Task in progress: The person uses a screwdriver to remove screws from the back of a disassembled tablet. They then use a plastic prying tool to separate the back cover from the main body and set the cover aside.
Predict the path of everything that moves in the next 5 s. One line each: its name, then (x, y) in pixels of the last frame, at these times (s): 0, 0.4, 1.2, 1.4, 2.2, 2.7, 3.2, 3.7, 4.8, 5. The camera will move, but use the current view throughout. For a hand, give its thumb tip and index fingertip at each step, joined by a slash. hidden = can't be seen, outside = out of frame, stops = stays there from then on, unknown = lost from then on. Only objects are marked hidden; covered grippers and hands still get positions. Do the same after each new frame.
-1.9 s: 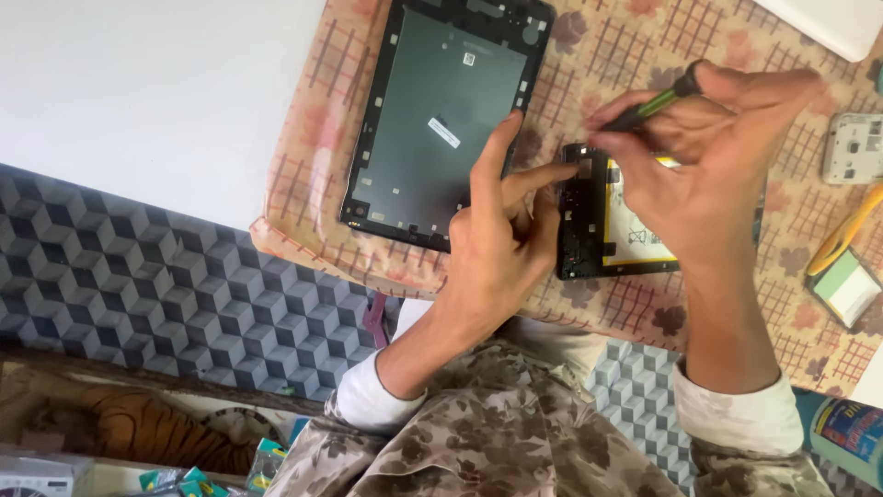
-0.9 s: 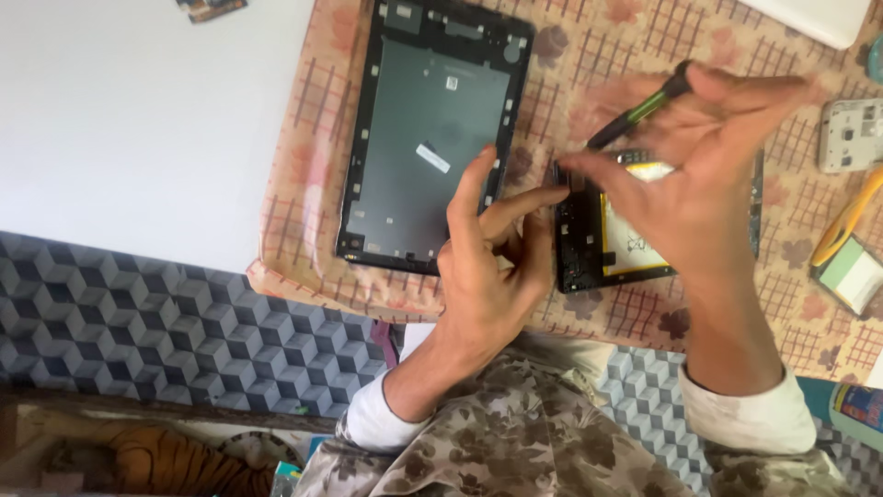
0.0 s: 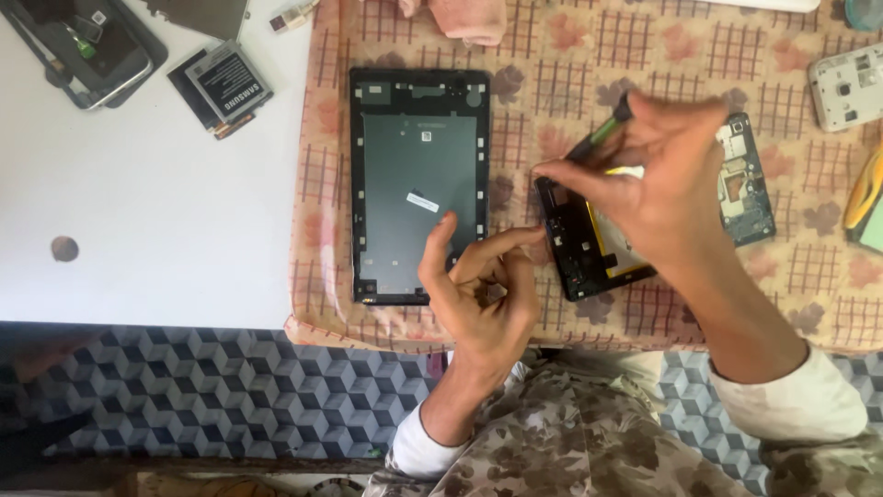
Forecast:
black and green screwdriver: (596, 138) (587, 151) (584, 145) (571, 161) (799, 150) (753, 209) (717, 253) (690, 288) (624, 345) (632, 352)
opened tablet with exposed battery: (654, 208) (654, 208) (654, 208) (654, 208) (654, 208) (637, 224) (645, 222) (643, 231) stops
left hand: (515, 250)/(452, 215) (511, 251)/(453, 213) (510, 252)/(455, 214) (511, 254)/(454, 217) (593, 306)/(547, 213) (553, 296)/(555, 180) (542, 237)/(575, 185) (685, 454)/(698, 450) (619, 330)/(577, 229) (580, 336)/(535, 201)
right hand: (563, 159)/(638, 99) (557, 178)/(625, 127) (563, 180)/(630, 128) (550, 193)/(608, 140) (737, 171)/(802, 123) (779, 402)/(785, 386) (747, 372)/(764, 359) (642, 287)/(673, 283) (597, 334)/(600, 313) (593, 346)/(594, 302)

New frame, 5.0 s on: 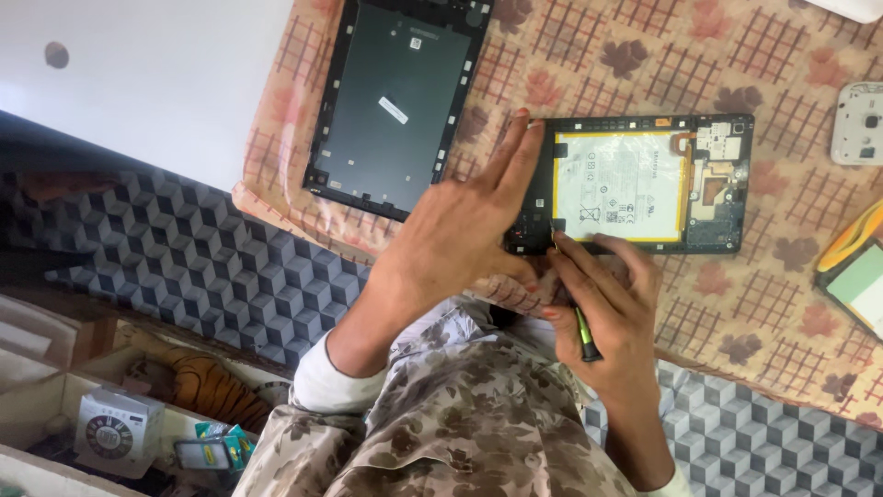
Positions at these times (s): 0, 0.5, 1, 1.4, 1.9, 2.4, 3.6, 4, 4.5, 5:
black and green screwdriver: (578, 312) (580, 315) (616, 298) (732, 355) (655, 269) hidden (681, 182) (622, 96) (613, 98) (593, 92)
opened tablet with exposed battery: (629, 185) (629, 185) (629, 185) (619, 204) (651, 166) outside (656, 204) (656, 195) stops
left hand: (532, 284)/(522, 122) (517, 252)/(525, 107) (507, 242)/(531, 109) (515, 270)/(534, 134) (525, 234)/(513, 134) (379, 279)/(393, 214) (560, 256)/(528, 171) (549, 249)/(521, 168) (546, 238)/(519, 149) (545, 237)/(519, 154)
right hand: (539, 295)/(557, 252) (541, 302)/(558, 238) (648, 341)/(595, 236) (800, 399)/(705, 313) (646, 211)/(669, 201) outside (616, 186)/(669, 155) (595, 112)/(701, 50) (591, 109)/(669, 56) (578, 110)/(640, 41)

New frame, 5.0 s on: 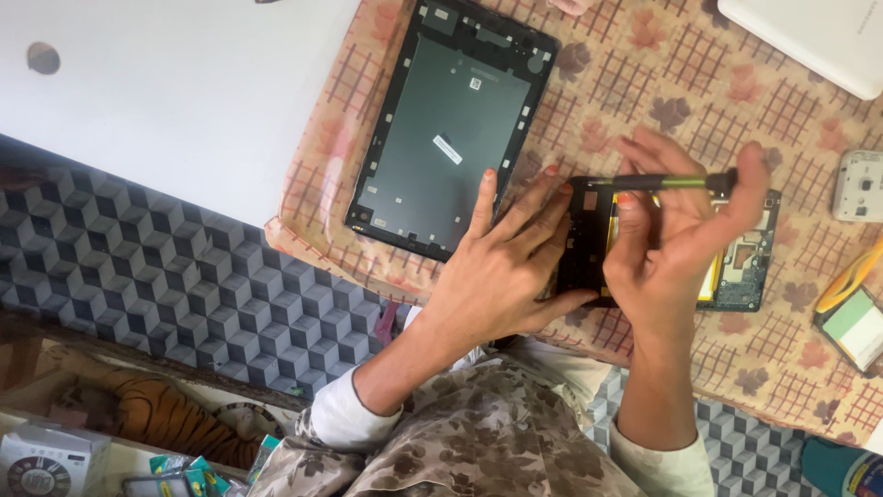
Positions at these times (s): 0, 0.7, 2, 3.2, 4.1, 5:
black and green screwdriver: (664, 181) (657, 137) (664, 165) (636, 176) (673, 257) (638, 240)
left hand: (589, 298)/(562, 214) (588, 297)/(562, 210) (585, 300)/(562, 222) (579, 325)/(561, 233) (576, 319)/(559, 220) (575, 317)/(554, 219)
right hand: (633, 185)/(736, 157) (624, 152)/(698, 95) (620, 180)/(730, 158) (591, 182)/(688, 175) (623, 246)/(767, 263) (595, 247)/(694, 236)

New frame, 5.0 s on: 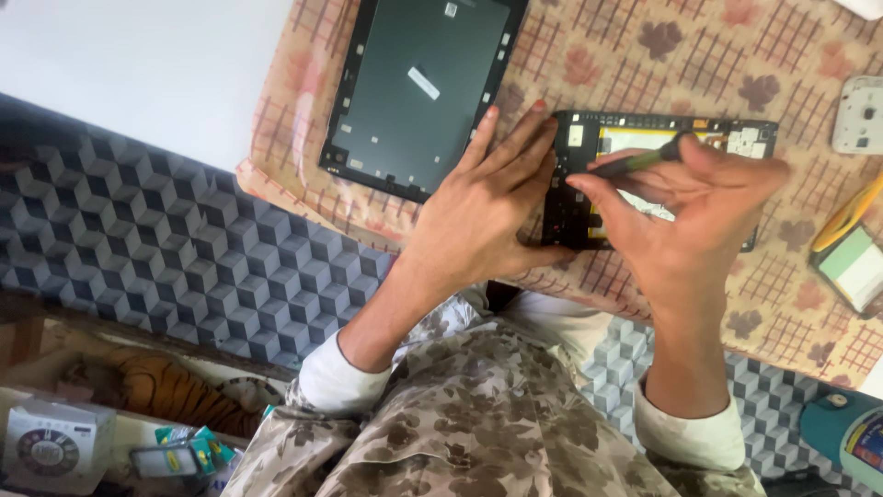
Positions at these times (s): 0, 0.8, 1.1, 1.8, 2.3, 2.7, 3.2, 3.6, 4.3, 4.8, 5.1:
black and green screwdriver: (635, 162) (657, 178) (645, 178) (628, 164) (661, 152) (649, 149) (644, 152) (641, 155) (628, 144) (620, 136) (627, 146)
right hand: (589, 176)/(695, 148) (616, 174)/(730, 173) (602, 173)/(718, 162) (587, 181)/(693, 151) (624, 151)/(746, 143) (603, 148)/(728, 122) (602, 150)/(711, 133) (602, 149)/(708, 136) (586, 162)/(691, 134) (574, 151)/(666, 123) (582, 159)/(697, 142)

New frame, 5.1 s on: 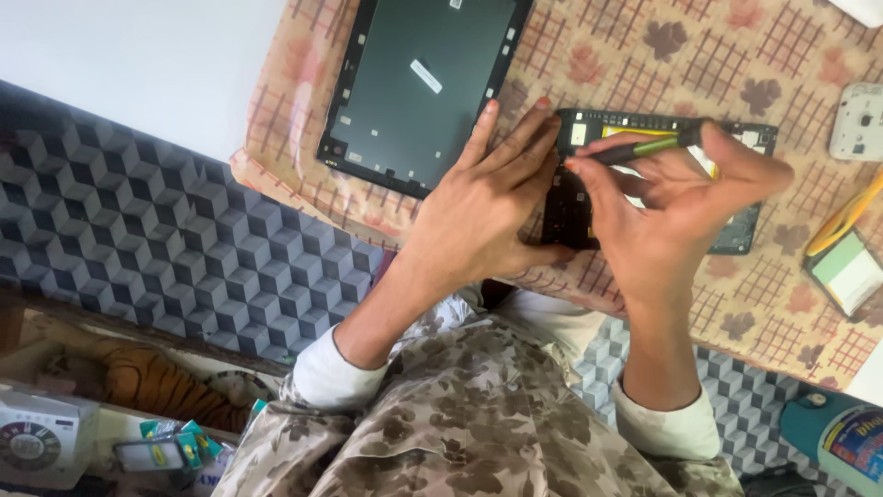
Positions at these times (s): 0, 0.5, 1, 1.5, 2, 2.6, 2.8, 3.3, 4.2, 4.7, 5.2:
black and green screwdriver: (637, 148) (655, 211) (615, 215) (606, 214) (599, 191) (624, 201) (672, 201) (782, 308) outside (876, 335) (825, 343)
dark tablet back cover: (429, 64) (429, 64) (429, 64) (429, 64) (429, 64) (429, 64) (429, 64) (429, 64) (429, 64) (442, 84) (647, 88)
left hand: (563, 258)/(550, 158) (564, 252)/(547, 153) (551, 253)/(543, 152) (552, 252)/(542, 147) (556, 246)/(547, 147) (530, 233)/(562, 93) (536, 234)/(569, 107) (555, 242)/(560, 151) (532, 193)/(499, 122) (443, 139)/(333, 23) (526, 84)/(589, 43)
right hand: (591, 159)/(710, 145) (614, 208)/(718, 210) (599, 201)/(701, 202) (594, 217)/(685, 204) (594, 205)/(680, 178) (589, 204)/(677, 181) (642, 193)/(776, 192) (746, 298)/(855, 312) (827, 343)/(837, 330) (796, 312)/(845, 277) (759, 308)/(797, 295)

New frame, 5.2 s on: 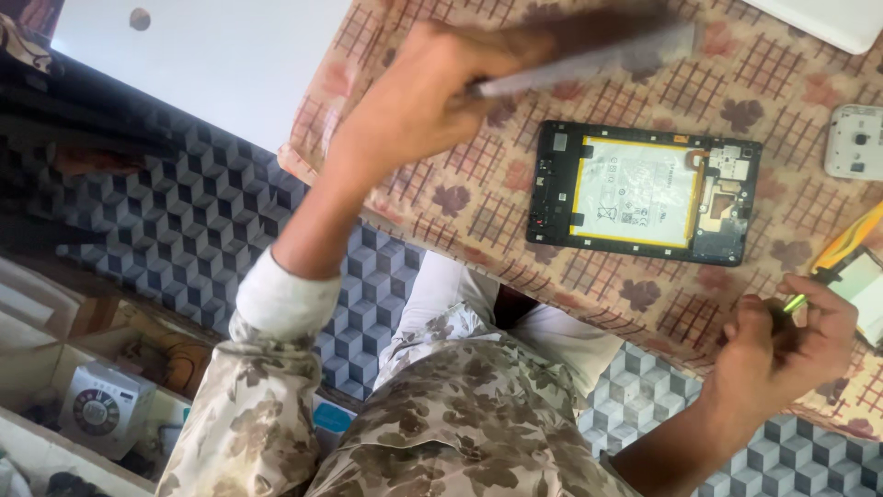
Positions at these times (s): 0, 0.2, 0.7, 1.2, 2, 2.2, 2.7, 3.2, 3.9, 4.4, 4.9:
black and green screwdriver: (789, 306) (818, 320) (843, 235) (758, 215) stops
dark tablet back cover: (579, 55) (487, 6) (458, 74) (471, 135) (453, 71) (457, 75) (468, 71) stops
yellow toothbrush: (850, 237) (850, 237) (850, 237) outside (457, 95) (420, 116) (433, 155) (487, 183) (498, 209) (486, 218) (547, 111)
left hand: (483, 54)/(521, 16) (486, 25)/(513, 2) (415, 96)/(414, 42) (393, 84)/(397, 58) (424, 192)/(316, 48) (430, 190)/(304, 44) (434, 192)/(316, 38) (436, 188)/(324, 41) (432, 190)/(330, 39) (429, 191)/(334, 35) (426, 195)/(348, 51)
right hand: (757, 305)/(790, 286) (769, 318)/(809, 301) (819, 303)/(849, 248) (807, 210)/(822, 203) (451, 151)/(452, 158) (434, 174)/(429, 163) (452, 185)/(451, 177) (516, 218)/(521, 227) (520, 244)/(518, 237) (508, 253)/(505, 247) (517, 203)/(509, 203)

